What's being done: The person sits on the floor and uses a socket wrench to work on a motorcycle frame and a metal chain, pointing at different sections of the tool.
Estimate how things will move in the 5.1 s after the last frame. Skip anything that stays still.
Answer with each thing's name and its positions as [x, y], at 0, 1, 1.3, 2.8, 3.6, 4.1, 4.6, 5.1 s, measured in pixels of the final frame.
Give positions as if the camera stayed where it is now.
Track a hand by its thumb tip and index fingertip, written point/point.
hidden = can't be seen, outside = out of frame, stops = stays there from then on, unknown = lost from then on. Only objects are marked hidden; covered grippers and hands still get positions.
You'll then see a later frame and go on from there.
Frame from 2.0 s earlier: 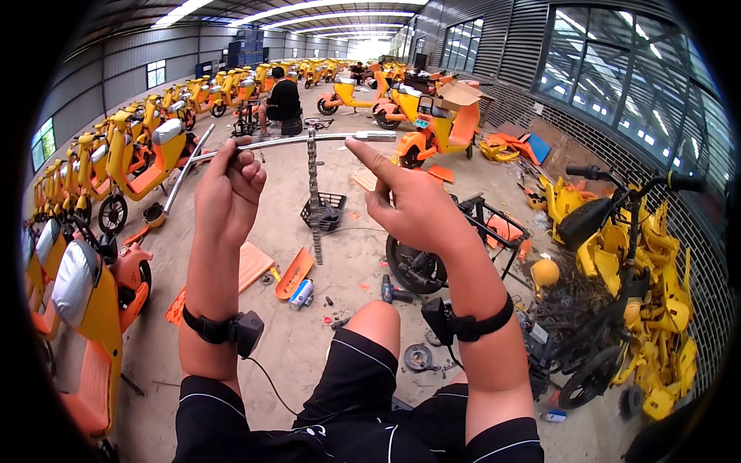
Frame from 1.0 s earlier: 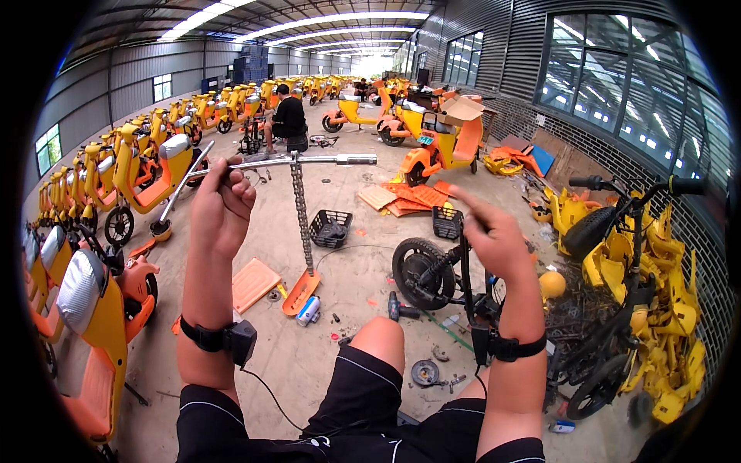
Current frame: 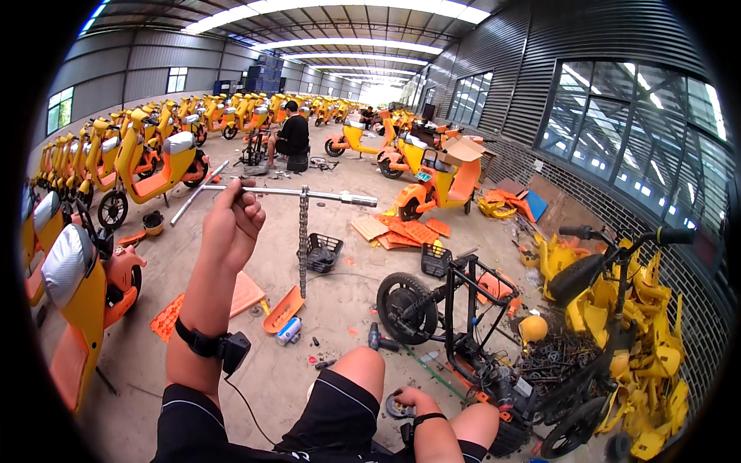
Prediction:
silver T-handle socket wrench: [284, 191] [301, 198] [343, 245] [285, 177] [281, 179] [318, 214] [323, 194] [295, 180]
metal chain: [303, 241] [311, 249] [355, 292] [299, 226] [303, 228] [336, 258] [344, 222] [313, 226]
left hand: [235, 179]/[250, 182] [249, 181]/[264, 184] [303, 224]/[320, 230] [230, 169]/[246, 171] [232, 169]/[248, 172] [273, 201]/[287, 205] [277, 185]/[292, 188] [246, 171]/[261, 172]
right hand: [395, 398]/[394, 395] [396, 391]/[396, 384] [417, 336]/[417, 321] [386, 265]/[355, 230] [443, 312]/[440, 310] [406, 398]/[410, 395] [324, 244]/[319, 197] [350, 238]/[344, 195]

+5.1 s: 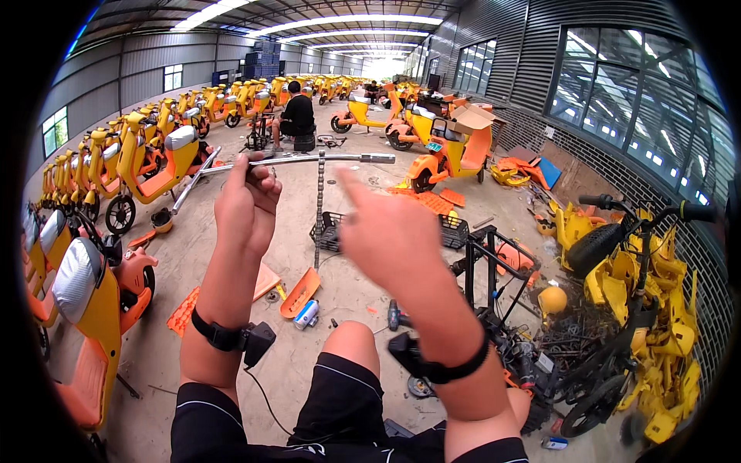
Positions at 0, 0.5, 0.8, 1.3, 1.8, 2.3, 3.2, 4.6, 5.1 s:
silver T-handle socket wrench: [295, 160] [338, 200] [380, 259] [424, 327] [442, 349] [431, 336] [419, 323] stops
metal chain: [320, 208] [353, 246] [403, 287] [442, 349] [436, 368] [428, 354] [417, 340] [419, 356] [420, 352]
left hand: [240, 156]/[257, 156] [291, 186]/[308, 190] [346, 244]/[360, 248] [409, 312]/[417, 320] [436, 339]/[442, 347] [432, 330]/[432, 341] [419, 322]/[424, 324] [437, 333]/[440, 333] [435, 329]/[437, 330]
right hand: [360, 219]/[351, 172] [474, 315]/[481, 320] [488, 379]/[486, 376] [452, 353]/[461, 341] [453, 364]/[459, 361] [439, 351]/[451, 345] [435, 342]/[438, 342] [441, 337]/[442, 335] [439, 337]/[441, 332]

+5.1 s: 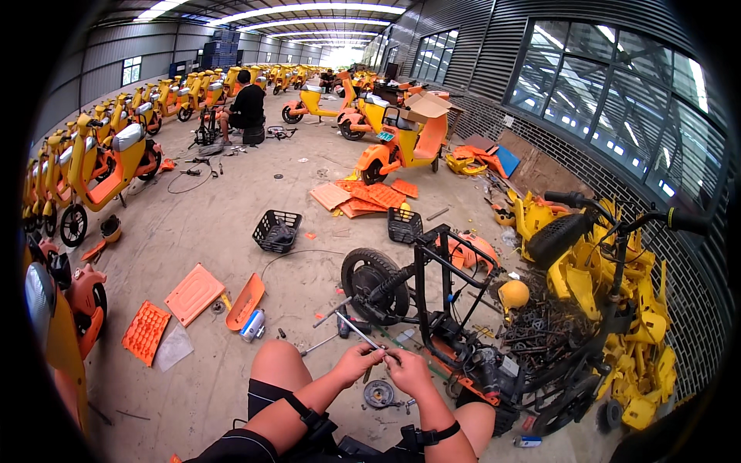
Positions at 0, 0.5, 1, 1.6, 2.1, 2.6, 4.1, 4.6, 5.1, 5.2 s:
silver T-handle socket wrench: [367, 339] [372, 341] [375, 340] [373, 361] [369, 360] [367, 357] [366, 363] [369, 356] [373, 349] [374, 352]
metal chain: [367, 374] [355, 367] [356, 345] [355, 345] [344, 336] [348, 353] [341, 324] stops
left hand: [382, 350]/[385, 348] [370, 343]/[374, 337] [368, 341]/[363, 333] [364, 343]/[358, 338] [353, 333]/[346, 328] [346, 329]/[340, 325] [349, 323]/[345, 320] [339, 323]/[343, 319] stops
right hand: [386, 359]/[388, 353] [393, 361]/[393, 356] [395, 362]/[394, 358] [390, 374]/[390, 373] [392, 377]/[391, 377] [392, 377]/[391, 377] [392, 378]/[387, 381] [311, 394]/[293, 341] [436, 354]/[445, 354] [424, 350]/[431, 340]

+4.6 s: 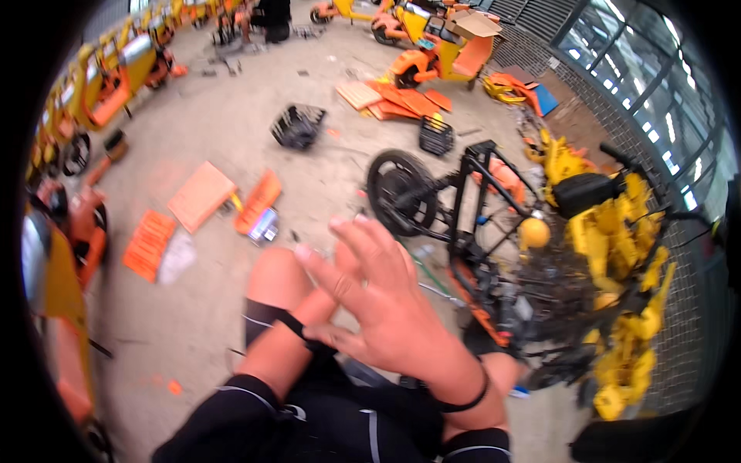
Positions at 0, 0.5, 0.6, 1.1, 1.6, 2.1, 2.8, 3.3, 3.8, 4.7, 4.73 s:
silver T-handle socket wrench: [398, 274] [404, 266] [404, 269] [396, 278] [397, 286] [398, 295] [400, 295] [400, 292] [398, 285] [396, 264] [397, 264]
metal chain: [368, 233] [366, 233] [367, 235] [366, 241] [367, 248] [368, 254] [371, 255] [378, 254] [380, 244] [374, 240] [374, 240]
left hand: [370, 230]/[373, 226] [373, 232]/[366, 229] [375, 234]/[368, 230] [376, 240]/[371, 236] [387, 241]/[382, 238] [379, 255]/[372, 247] [381, 256]/[374, 251] [388, 256]/[381, 250] [388, 248]/[382, 239] [475, 303]/[476, 281] [475, 300]/[476, 278]
right hand: [336, 325]/[323, 254] [463, 281]/[470, 281] [455, 274]/[462, 264] [421, 295]/[428, 283] [344, 309]/[311, 264] unknown

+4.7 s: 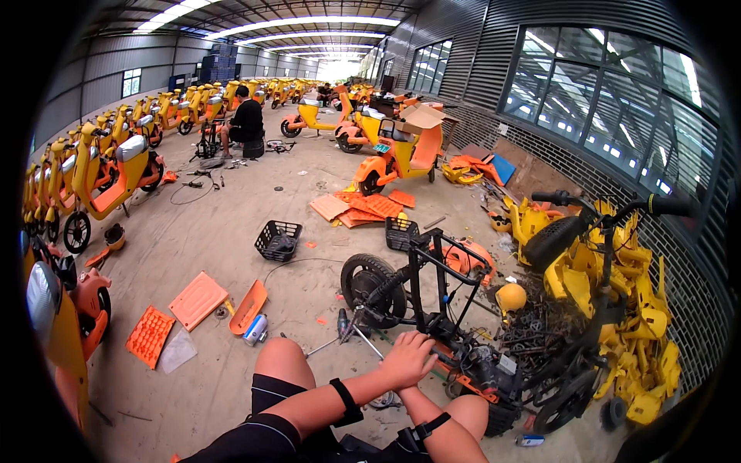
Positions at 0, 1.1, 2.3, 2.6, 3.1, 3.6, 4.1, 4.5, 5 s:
silver T-handle socket wrench: [370, 346] [378, 347] [372, 353] [365, 346] [359, 346] [371, 351] [375, 350] [382, 349] [383, 362]
left hand: [436, 358]/[433, 341] [444, 348]/[443, 341] [348, 316]/[346, 313] [351, 315]/[347, 310] [352, 319]/[350, 316] [349, 318]/[346, 316] [351, 319]/[349, 316] [359, 317]/[357, 316] [364, 316]/[365, 318]
right hand: [382, 360]/[384, 361] [383, 366]/[391, 364] [378, 282]/[396, 229] [290, 266]/[309, 220] [326, 231]/[365, 203] [411, 222]/[421, 195] [448, 332]/[455, 321] [398, 365]/[406, 356] [402, 379]/[404, 375]

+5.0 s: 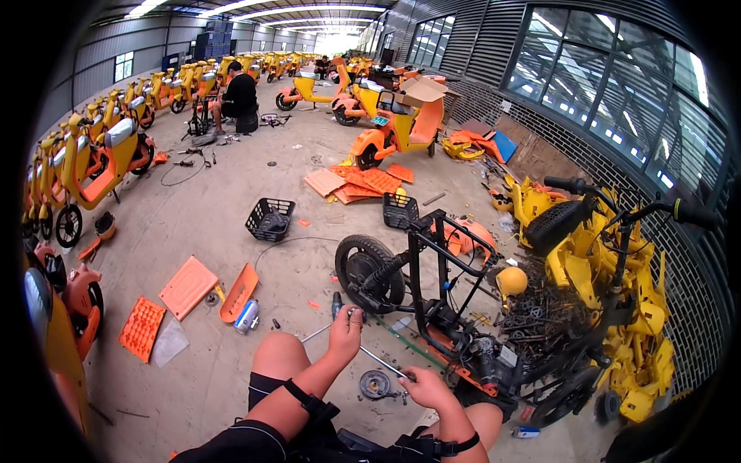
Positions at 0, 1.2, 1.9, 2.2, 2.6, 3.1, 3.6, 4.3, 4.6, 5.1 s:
silver T-handle socket wrench: [380, 361] [388, 335] [392, 332] [394, 331] [394, 329] [395, 332] [396, 332] [395, 332] [399, 332] [401, 331]
left hand: [359, 311]/[359, 312] [344, 313]/[341, 306] stops
right hand: [400, 380]/[402, 374] [401, 361]/[404, 358] [404, 360]/[408, 356] [405, 360]/[409, 356] [405, 359]/[409, 354] [406, 359]/[409, 355] [407, 359]/[411, 356] stops

